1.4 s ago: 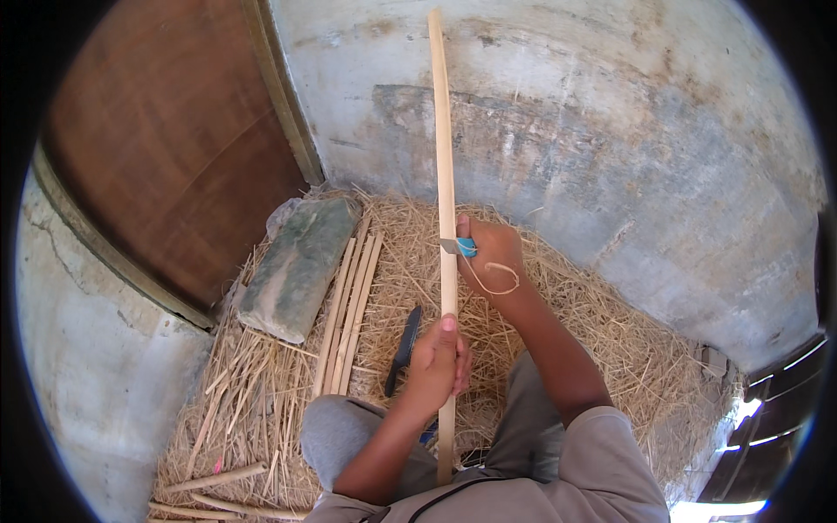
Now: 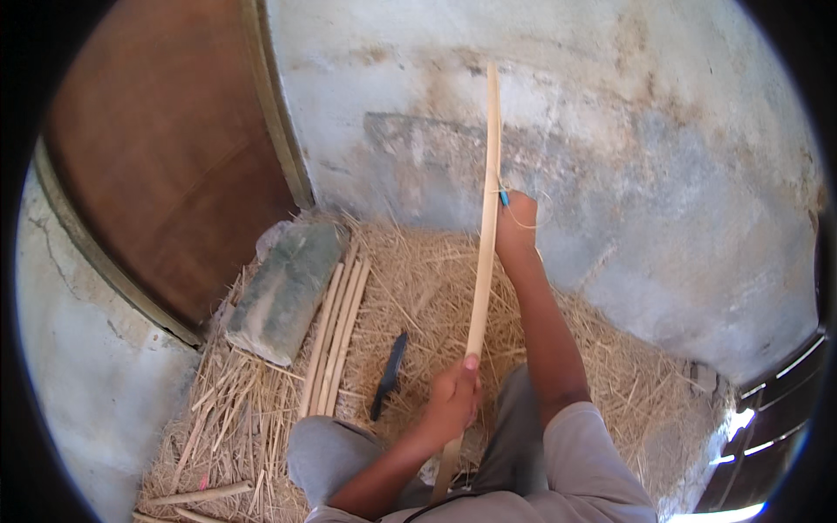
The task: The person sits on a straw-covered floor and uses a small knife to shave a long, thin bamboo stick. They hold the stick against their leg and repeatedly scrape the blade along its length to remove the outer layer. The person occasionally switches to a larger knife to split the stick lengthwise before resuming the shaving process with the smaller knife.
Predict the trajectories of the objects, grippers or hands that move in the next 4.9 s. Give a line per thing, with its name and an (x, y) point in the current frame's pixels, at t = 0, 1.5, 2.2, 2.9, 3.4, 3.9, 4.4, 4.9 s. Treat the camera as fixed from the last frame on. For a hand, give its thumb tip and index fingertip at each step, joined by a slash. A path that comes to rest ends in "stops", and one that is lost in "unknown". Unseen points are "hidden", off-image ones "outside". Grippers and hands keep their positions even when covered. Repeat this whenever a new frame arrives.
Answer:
long flat bamboo strip: (484, 281) (495, 279) (440, 308) (440, 327) (430, 326) (441, 333) (432, 329) (470, 302)
blue utility knife: (505, 199) (575, 104) (482, 302) (462, 311) (456, 304) (471, 260) (549, 234) (512, 230)
left hand: (471, 359)/(475, 385) (475, 352)/(484, 381) (451, 339)/(450, 349) (451, 356)/(445, 357) (440, 356)/(436, 355) (451, 374)/(439, 365) (438, 375)/(436, 376) (468, 352)/(473, 351)
right hand: (480, 191)/(485, 214) (560, 103)/(565, 123) (466, 286)/(484, 301) (451, 290)/(466, 310) (447, 284)/(455, 299) (467, 244)/(473, 261) (544, 230)/(548, 242) (493, 211)/(493, 229)

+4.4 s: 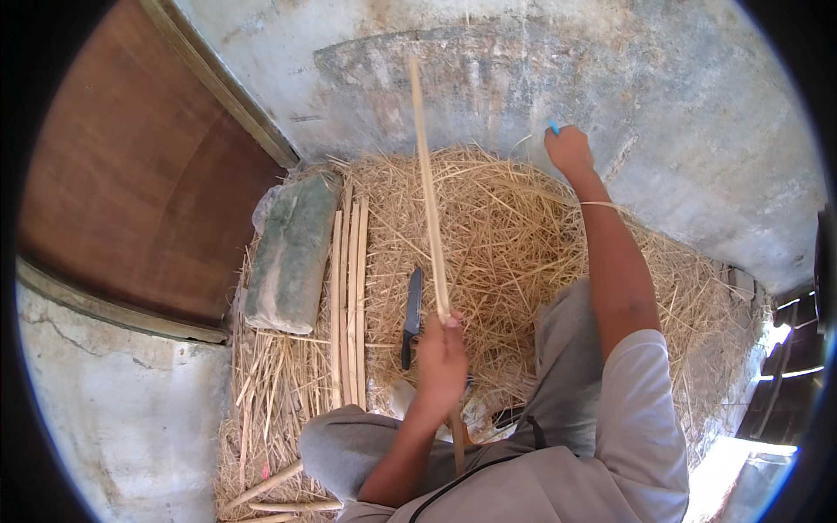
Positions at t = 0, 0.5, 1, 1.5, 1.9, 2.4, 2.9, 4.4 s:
long flat bamboo strip: (438, 268) (473, 231) (474, 224) (480, 169) (450, 170) (429, 194) (461, 172) (518, 200)
blue utility knife: (556, 131) (508, 133) (501, 139) (521, 132) (495, 154) (456, 179) (492, 153) (544, 97)
left hand: (455, 321)/(454, 321) (481, 293)/(487, 290) (478, 287)/(491, 282) (496, 281)/(501, 283) (460, 265)/(489, 281) (442, 258)/(463, 295) (462, 272)/(479, 302) (508, 317)/(514, 363)
right hand: (549, 127)/(557, 140) (479, 115)/(484, 136) (474, 134)/(486, 154) (479, 107)/(463, 119) (468, 147)/(482, 163) (438, 153)/(452, 169) (461, 132)/(469, 152) (522, 89)/(531, 92)

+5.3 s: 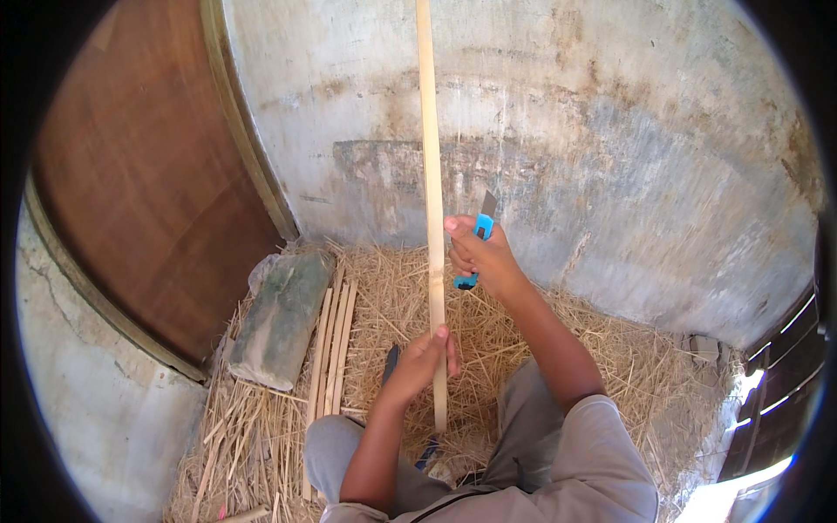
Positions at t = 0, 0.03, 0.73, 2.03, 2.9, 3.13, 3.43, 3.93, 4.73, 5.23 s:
long flat bamboo strip: (435, 222) (433, 228) (423, 297) (507, 273) (550, 303) (548, 327) (552, 364) (528, 420) (486, 435) (474, 465)
blue utility knife: (479, 239) (478, 250) (443, 283) (569, 266) (599, 396) (599, 398) (591, 394) (550, 431) (512, 429) (526, 420)
left hand: (441, 329)/(451, 346) (441, 329)/(450, 341) (419, 317)/(437, 332) (515, 289)/(509, 298) (622, 243)/(594, 268) (585, 307)/(564, 315) (556, 376)/(545, 378) (534, 428)/(522, 412) (485, 428)/(486, 448) (471, 463)/(470, 478)
right hand: (447, 224)/(438, 235) (444, 234)/(435, 243) (431, 274)/(442, 278) (551, 257)/(557, 267) (594, 401)/(592, 396) (592, 403)/(586, 405) (586, 397)/(586, 394) (547, 437)/(557, 432) (511, 438)/(525, 436) (515, 433)/(530, 433)

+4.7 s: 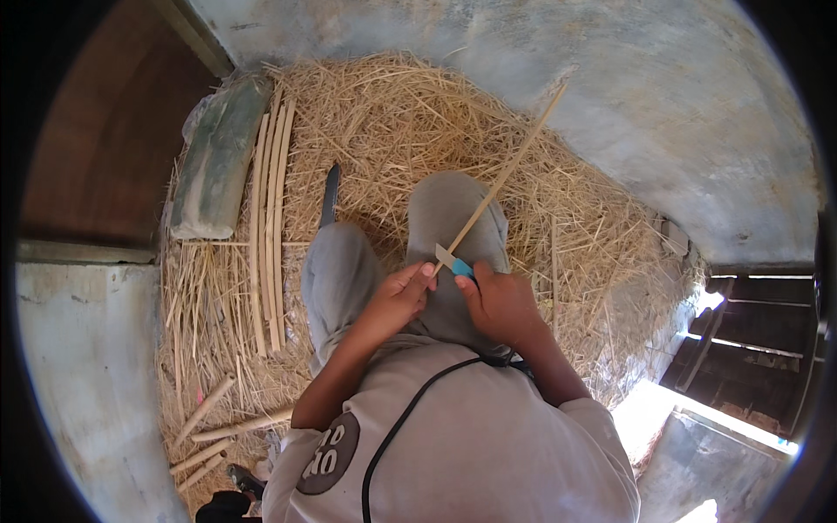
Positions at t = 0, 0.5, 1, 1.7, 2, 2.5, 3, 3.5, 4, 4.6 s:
long flat bamboo strip: (432, 275) (418, 312) (442, 284) (408, 338) (388, 352) (246, 386) (436, 264) (467, 281) (475, 274) (439, 314)
blue utility knife: (463, 269) (481, 260) (475, 275) (485, 277) (498, 268) (559, 251) (556, 258) (523, 262) (519, 264) (508, 268)
left hand: (430, 266)/(432, 291) (414, 310)/(414, 328) (439, 282)/(439, 302) (392, 348)/(392, 356) (353, 374)/(354, 388) (231, 439)/(236, 451) (467, 226)/(466, 233) (479, 285)/(469, 287) (486, 275)/(476, 288) (451, 312)/(442, 324)
right hand: (461, 282)/(478, 280) (466, 276)/(484, 278) (470, 285)/(490, 286) (481, 283)/(497, 282) (484, 281)/(501, 279) (557, 254)/(542, 266) (548, 266)/(538, 272) (515, 270)/(521, 268) (512, 274)/(515, 267) (506, 273)/(511, 269)

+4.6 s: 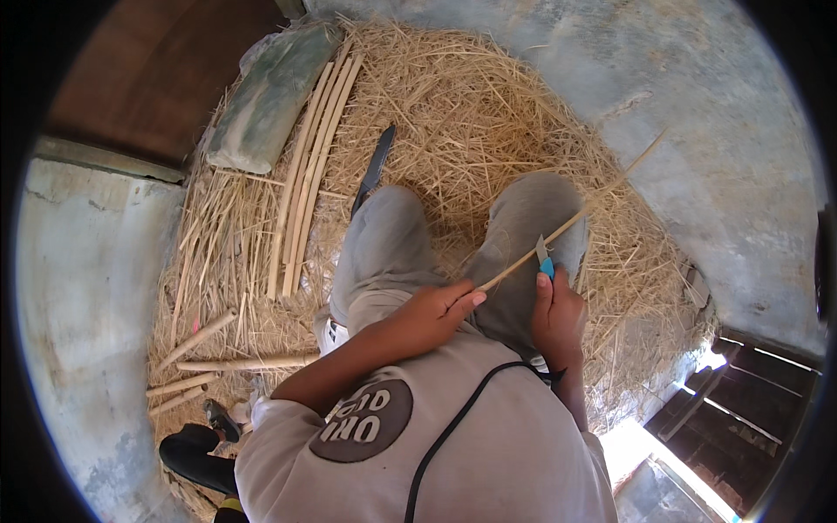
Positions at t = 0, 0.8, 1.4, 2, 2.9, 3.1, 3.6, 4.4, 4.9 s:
long flat bamboo strip: (471, 295) (442, 297) (427, 304) (353, 317) (470, 272) (492, 278) (489, 284) (501, 263) (495, 264)
blue utility knife: (547, 268) (563, 266) (567, 264) (574, 255) (559, 275) (556, 271) (551, 275) (545, 272) (543, 271)
left hand: (484, 296)/(469, 307) (435, 311)/(425, 309) (421, 321)/(409, 320) (298, 351)/(291, 340) (454, 293)/(447, 274) (481, 299)/(475, 275) (476, 304)/(474, 285) (470, 294)/(465, 274) (459, 298)/(454, 276)
right hand: (544, 273)/(548, 270) (554, 275)/(558, 269) (554, 273)/(556, 266) (575, 260)/(562, 271) (551, 280)/(557, 271) (554, 280)/(559, 278) (545, 284)/(555, 289) (541, 282)/(553, 286) (539, 278)/(548, 286)

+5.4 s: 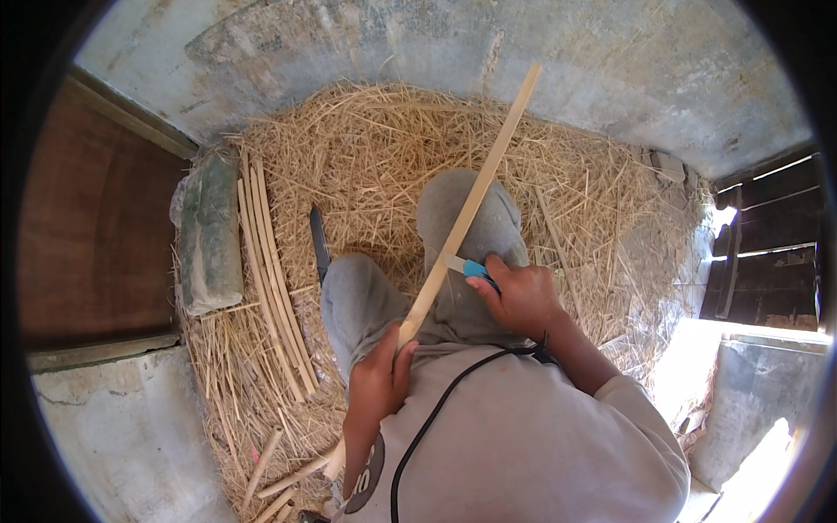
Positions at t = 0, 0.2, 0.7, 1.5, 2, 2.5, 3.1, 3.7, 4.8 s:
long flat bamboo strip: (430, 290) (427, 298) (428, 318) (443, 291) (410, 344) (396, 357) (404, 369) (381, 347) (471, 222)
blue utility knife: (476, 272) (474, 276) (486, 261) (487, 266) (506, 250) (503, 252) (518, 257) (567, 232) (582, 150)
left hand: (414, 347)/(399, 325) (411, 357)/(396, 334) (404, 384)/(387, 366) (456, 295)/(449, 269) (403, 361)/(398, 340) (380, 390)/(372, 372) (384, 392)/(382, 373) (371, 378)/(362, 353) (435, 299)/(410, 264)
right hand: (470, 283)/(493, 275) (469, 287)/(491, 277) (483, 270)/(500, 267) (488, 266)/(508, 263) (499, 257)/(516, 257) (494, 263)/(511, 264) (508, 267)/(523, 268) (560, 237)/(548, 251) (546, 134)/(555, 159)

